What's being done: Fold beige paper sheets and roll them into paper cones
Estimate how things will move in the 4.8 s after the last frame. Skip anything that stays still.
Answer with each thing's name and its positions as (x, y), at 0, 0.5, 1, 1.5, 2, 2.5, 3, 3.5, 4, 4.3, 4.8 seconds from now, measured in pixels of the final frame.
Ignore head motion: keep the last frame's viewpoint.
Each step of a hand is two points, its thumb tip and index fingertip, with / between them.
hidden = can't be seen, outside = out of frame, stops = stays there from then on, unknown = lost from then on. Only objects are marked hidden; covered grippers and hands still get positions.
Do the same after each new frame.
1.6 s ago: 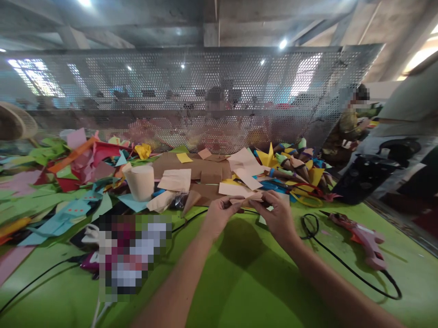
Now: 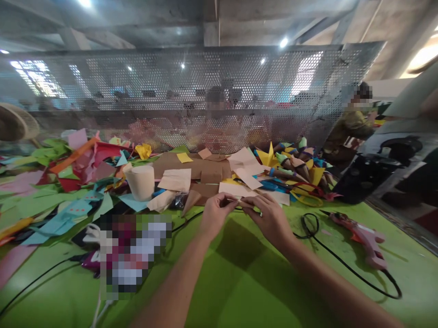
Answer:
small peach folded paper: (242, 202) (242, 205) (241, 211) (246, 204) (245, 204) (246, 202) (245, 203) (235, 219) (238, 214) (233, 217) (243, 201)
left hand: (241, 200)/(238, 201) (243, 209)/(246, 210) (241, 208)/(240, 214) (247, 208)/(248, 209) (248, 208)/(249, 211) (247, 208)/(247, 212) (249, 208)/(249, 214) (218, 187)/(217, 177) (235, 225)/(239, 212) (230, 209)/(237, 207) (235, 197)/(239, 196)
right hand: (244, 206)/(241, 203) (244, 209)/(246, 204) (243, 215)/(238, 207) (248, 205)/(248, 205) (247, 204)/(248, 205) (247, 204)/(250, 205) (248, 203)/(251, 206) (272, 186)/(269, 174) (248, 214)/(241, 214) (246, 211)/(244, 213) (250, 201)/(255, 206)

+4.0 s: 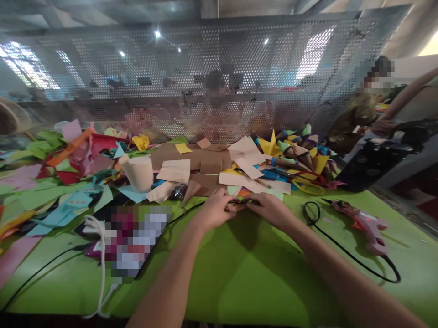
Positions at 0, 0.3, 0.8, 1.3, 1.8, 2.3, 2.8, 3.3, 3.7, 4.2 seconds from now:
small peach folded paper: (237, 204) (233, 207) (242, 191) (246, 191) (250, 189) (250, 187) (252, 186) (248, 191) stops
left hand: (234, 215)/(239, 202) (230, 199)/(237, 197) (235, 187)/(238, 186) (245, 200)/(248, 192) (249, 199)/(248, 186) (249, 199)/(250, 185) (248, 201)/(250, 183) (248, 199)/(252, 189) (253, 205)/(252, 185) (247, 199)/(252, 191)
right hand: (248, 204)/(241, 204) (246, 201)/(244, 203) (250, 191)/(255, 196) (252, 188)/(257, 196) (249, 194)/(256, 200) (250, 192)/(252, 190) (249, 194)/(249, 197) (248, 193)/(251, 198) (251, 193)/(249, 195) (249, 193)/(251, 191)

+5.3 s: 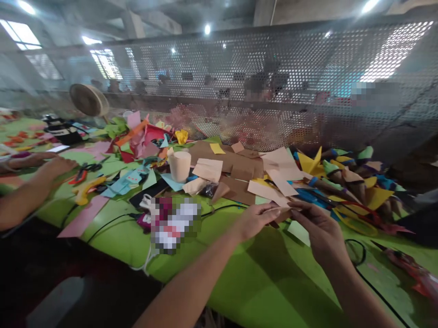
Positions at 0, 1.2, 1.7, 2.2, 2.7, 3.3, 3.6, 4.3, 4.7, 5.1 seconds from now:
creased beige paper sheet: (208, 169) (208, 169) (208, 169) (205, 167) (236, 163) (260, 193) (267, 194) (265, 197) (274, 197) (274, 195)
brown paper cone: (220, 191) (220, 186) (230, 193) (242, 204) (257, 216) stops
left hand: (282, 211)/(288, 210) (220, 194)/(223, 183) unknown
right hand: (291, 210)/(290, 205) (296, 207)/(295, 200) (256, 194)/(249, 187) (206, 176)/(206, 174) (245, 164)/(245, 165) (271, 194)/(271, 187) (271, 197)/(270, 195) (287, 201)/(284, 197) (288, 199)/(284, 187) (275, 199)/(276, 191)

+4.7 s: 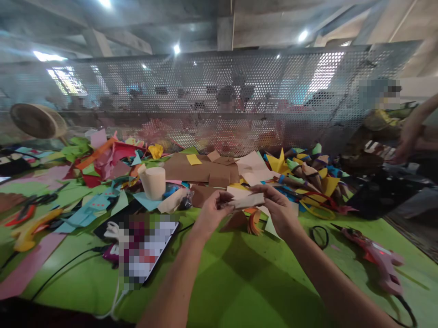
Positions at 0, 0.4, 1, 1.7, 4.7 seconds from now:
creased beige paper sheet: (246, 200) (246, 198) (258, 193) (259, 200) hidden
brown paper cone: (236, 222) (236, 222) (236, 218) (238, 207) (237, 211)
left hand: (235, 204)/(231, 198) (239, 207)/(237, 198) (234, 226)/(233, 215) (239, 216)/(241, 206) (237, 222)/(245, 207)
right hand: (258, 200)/(253, 190) (246, 202)/(248, 194) (263, 192)/(267, 188) (259, 201)/(259, 197) (235, 219)/(233, 218)

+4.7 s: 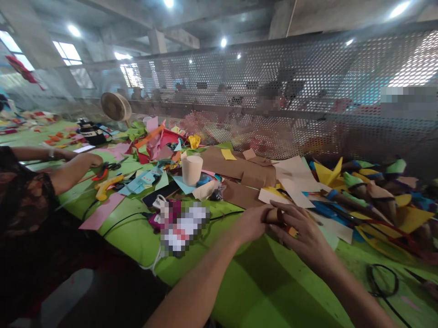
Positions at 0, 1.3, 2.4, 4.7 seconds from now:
brown paper cone: (274, 216) (288, 205) (293, 205) (268, 228)
torn beige paper sheet: (206, 190) (206, 190) (206, 190) (265, 177)
left hand: (271, 228)/(282, 214) (278, 210)/(283, 217) (268, 206)/(268, 215) unknown
right hand: (272, 224)/(268, 222) (289, 211)/(285, 208) (293, 209)/(290, 208) (280, 171)/(283, 173)

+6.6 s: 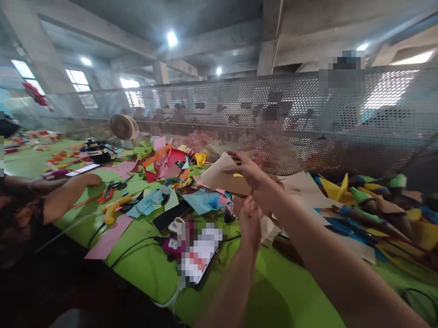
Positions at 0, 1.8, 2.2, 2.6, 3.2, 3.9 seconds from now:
creased beige paper sheet: (268, 230) (268, 230) (268, 230) (268, 230) (268, 230) (276, 243)
beige paper roll: (219, 172) (268, 204) (212, 180) (210, 191) stops
torn beige paper sheet: hidden (326, 263) (342, 240) (305, 242) (334, 234) outside
left hand: (257, 203)/(249, 197) (268, 202)/(258, 192) (223, 181)/(199, 171) (229, 187)/(218, 177) (338, 243)/(334, 244) (323, 235)/(311, 245)
right hand: (225, 172)/(224, 154) (333, 254)/(314, 250) (353, 237)/(335, 230) (348, 225)/(338, 220) (349, 218)/(339, 214) outside

